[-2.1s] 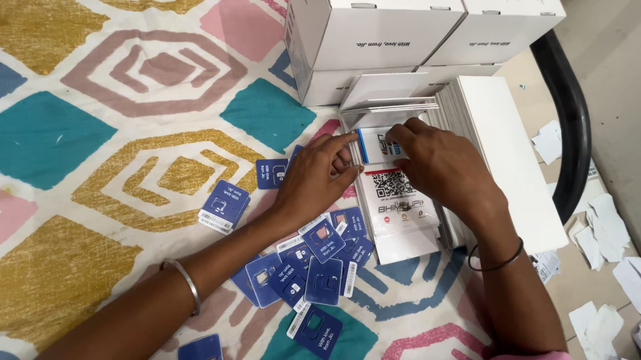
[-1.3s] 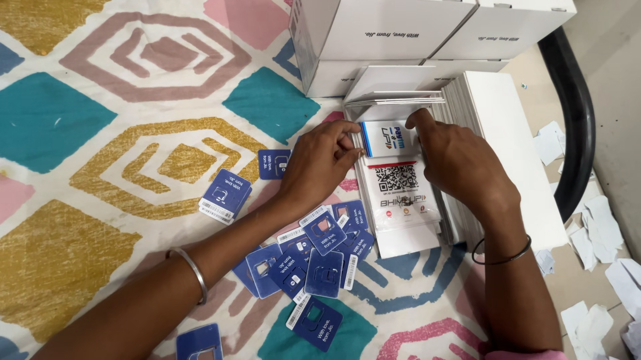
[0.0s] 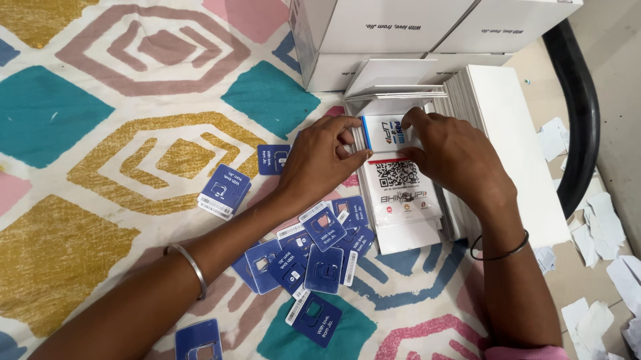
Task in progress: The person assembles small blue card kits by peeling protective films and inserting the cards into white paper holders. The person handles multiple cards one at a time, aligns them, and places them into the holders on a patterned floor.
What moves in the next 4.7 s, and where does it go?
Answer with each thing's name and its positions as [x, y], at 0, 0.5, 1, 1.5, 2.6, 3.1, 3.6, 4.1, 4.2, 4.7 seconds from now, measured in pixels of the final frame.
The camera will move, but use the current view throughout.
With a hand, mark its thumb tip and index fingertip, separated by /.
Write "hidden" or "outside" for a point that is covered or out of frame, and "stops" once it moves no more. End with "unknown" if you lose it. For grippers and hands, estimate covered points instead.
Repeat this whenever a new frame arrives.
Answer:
stack of Paytm UPI cards: [391, 134] [385, 133] [378, 137] stops
blue SIM card with barcode: [224, 191] [224, 191] [224, 191] [293, 184] hidden hidden hidden hidden hidden hidden
blue SIM card with barcode: [314, 318] [314, 318] [314, 318] [314, 318] [314, 318] [314, 318] [295, 258] [288, 257] stops
blue SIM card with barcode: [324, 226] [324, 226] [324, 226] [304, 222] hidden hidden hidden hidden hidden hidden
stack of small blue SIM cards: hidden hidden hidden hidden hidden hidden hidden hidden [257, 228] [273, 224]
blue SIM card with barcode: hidden hidden hidden hidden hidden hidden [200, 205] [196, 191] [196, 191] [151, 216]
left hand: [369, 156]/[359, 124] [369, 166]/[358, 121] [356, 160]/[355, 122] [283, 235]/[281, 179] [211, 306]/[239, 228] [203, 309]/[230, 220] [249, 278]/[259, 213] [235, 258]/[256, 209] [238, 246]/[252, 216] [266, 241]/[261, 175]
right hand: [401, 153]/[409, 126] [384, 159]/[390, 134] [376, 170]/[384, 140] [339, 223]/[295, 201] [311, 197]/[292, 154] [349, 295]/[305, 221] [293, 256]/[281, 218] [281, 239]/[268, 203] [275, 247]/[259, 209] [297, 219]/[287, 220]

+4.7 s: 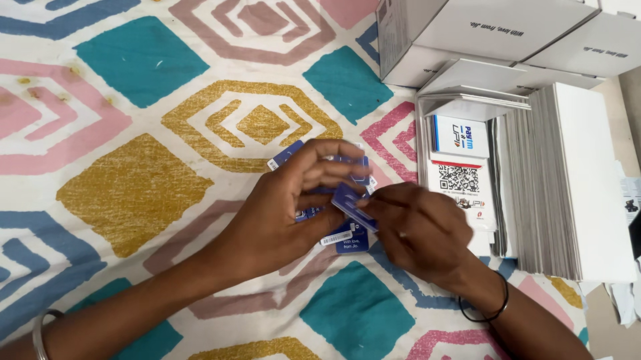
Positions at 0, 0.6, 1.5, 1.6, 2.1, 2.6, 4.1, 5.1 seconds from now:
small blue SIM card: hidden [318, 184] [386, 148] [384, 140] stops
stack of small blue SIM cards: [354, 206] [288, 114] [300, 133] [302, 140] [318, 168] [343, 179] [332, 172] [347, 193]
left hand: [350, 219]/[354, 157] [296, 136]/[293, 85] [306, 158]/[311, 113] [309, 163]/[314, 112] [316, 200]/[329, 132] [337, 212]/[343, 140] [327, 188]/[342, 149] [324, 178]/[349, 180]
right hand: [375, 207]/[373, 204] [324, 232]/[320, 183] [379, 194]/[376, 132] [362, 228]/[339, 170] [358, 250]/[343, 193] [348, 220]/[348, 182] [364, 225]/[360, 165] [359, 230]/[357, 168]

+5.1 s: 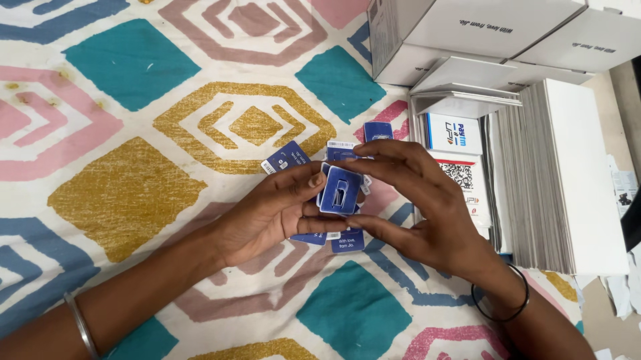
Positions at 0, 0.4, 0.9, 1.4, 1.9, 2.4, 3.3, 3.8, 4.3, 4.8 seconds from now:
small blue SIM card: [378, 133] [378, 133] [378, 133] [378, 133] [378, 133] [378, 133] [377, 142] [329, 180] hidden hidden
stack of small blue SIM cards: [340, 190] [344, 194] [342, 197] [340, 198] [337, 193] [395, 190] [385, 178] stops
small blue SIM card bunch: hidden hidden hidden hidden hidden hidden hidden hidden [318, 196] [293, 139]
blue SIM card with barcode: [285, 161] [285, 161] [285, 161] [285, 161] [285, 161] [285, 161] [285, 161] [263, 156] hidden hidden
left hand: [319, 176]/[344, 178] [327, 194]/[346, 170] [329, 197]/[346, 173] [330, 202]/[345, 175] [327, 193]/[341, 157] [325, 197]/[335, 171] [339, 261]/[358, 213] [329, 231]/[306, 208] [312, 165]/[314, 165] [268, 129]/[307, 128]
right hand: [355, 227]/[351, 165] [348, 229]/[343, 166] [347, 231]/[341, 169] [345, 230]/[339, 169] [344, 226]/[340, 167] [406, 208]/[397, 167] [390, 181]/[388, 140] [354, 211]/[324, 173] [327, 251]/[317, 212] [320, 130]/[309, 121]

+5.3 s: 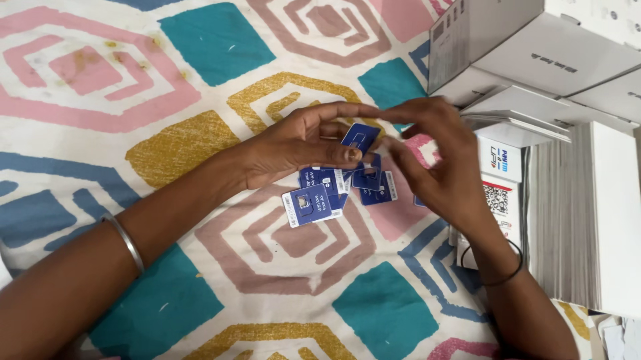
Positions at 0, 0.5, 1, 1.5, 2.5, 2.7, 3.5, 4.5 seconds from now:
small blue SIM card bunch: [360, 141] [352, 122] [353, 137] [354, 139] [372, 153] [368, 141] [371, 141] [353, 115]
left hand: [354, 161]/[375, 117] [347, 132]/[370, 99] [347, 125]/[379, 118] [347, 125]/[378, 119] [365, 144]/[382, 129] [361, 128]/[384, 117] [364, 136]/[384, 110] [344, 107]/[363, 93]
right hand: [392, 145]/[387, 119] [306, 232]/[292, 201] [311, 243]/[300, 211] [323, 237]/[293, 209] [376, 182]/[390, 123] [366, 174]/[383, 112] [371, 168]/[385, 117] [343, 198]/[337, 182]

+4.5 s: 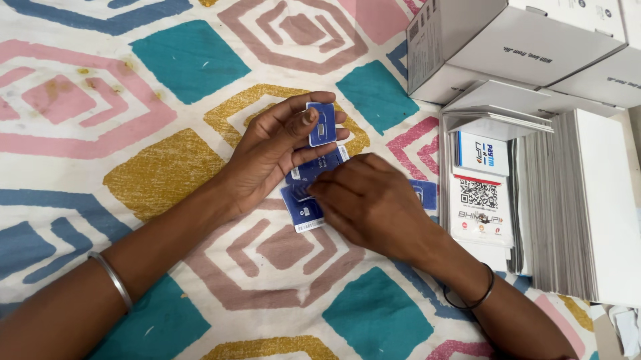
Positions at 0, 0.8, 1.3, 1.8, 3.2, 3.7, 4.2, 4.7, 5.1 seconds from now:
small blue SIM card bunch: [322, 124] [338, 146] [338, 150] [341, 157] [433, 196] [430, 197] [426, 196] [426, 197] [420, 211]
left hand: [310, 117]/[331, 100] [326, 135]/[353, 127] [323, 132]/[351, 129] [330, 147]/[354, 136] [399, 203]/[400, 180] [405, 205]/[402, 184] [402, 204]/[401, 186] [407, 210]/[406, 187] [405, 212]/[400, 182]
right hand: [321, 208]/[313, 192] [350, 184]/[341, 167] [340, 189]/[353, 112] [342, 190]/[346, 129] [442, 210]/[430, 177] [436, 210]/[430, 181] [428, 218]/[425, 174] [433, 217]/[429, 181] [430, 237]/[417, 185]

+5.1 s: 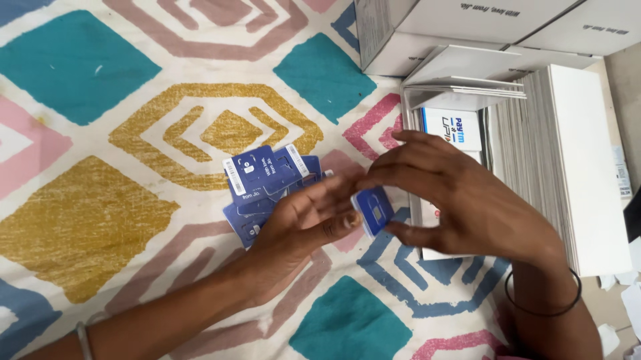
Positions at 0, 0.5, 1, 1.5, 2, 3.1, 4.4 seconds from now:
stack of small blue SIM cards: [373, 210] [368, 228] [364, 230] [360, 232] [383, 178] [377, 178] [355, 158]
small blue SIM card bunch: [374, 210] [370, 228] [365, 230] [361, 232] [384, 178] [377, 178] [355, 158]
blue SIM card with barcode: [250, 170] [250, 170] [250, 170] [250, 170] [250, 170] [250, 170] [252, 209]
left hand: [354, 219]/[354, 173] [359, 240]/[374, 196] [353, 240]/[365, 194] [343, 221]/[365, 194] [354, 220]/[347, 162] [352, 224]/[349, 171] [266, 240]/[270, 163]
right hand: [388, 236]/[367, 182] [387, 252]/[361, 196] [374, 256]/[353, 202] [372, 253]/[355, 201] [388, 201]/[384, 159] [381, 201]/[375, 160] [285, 227]/[271, 173]

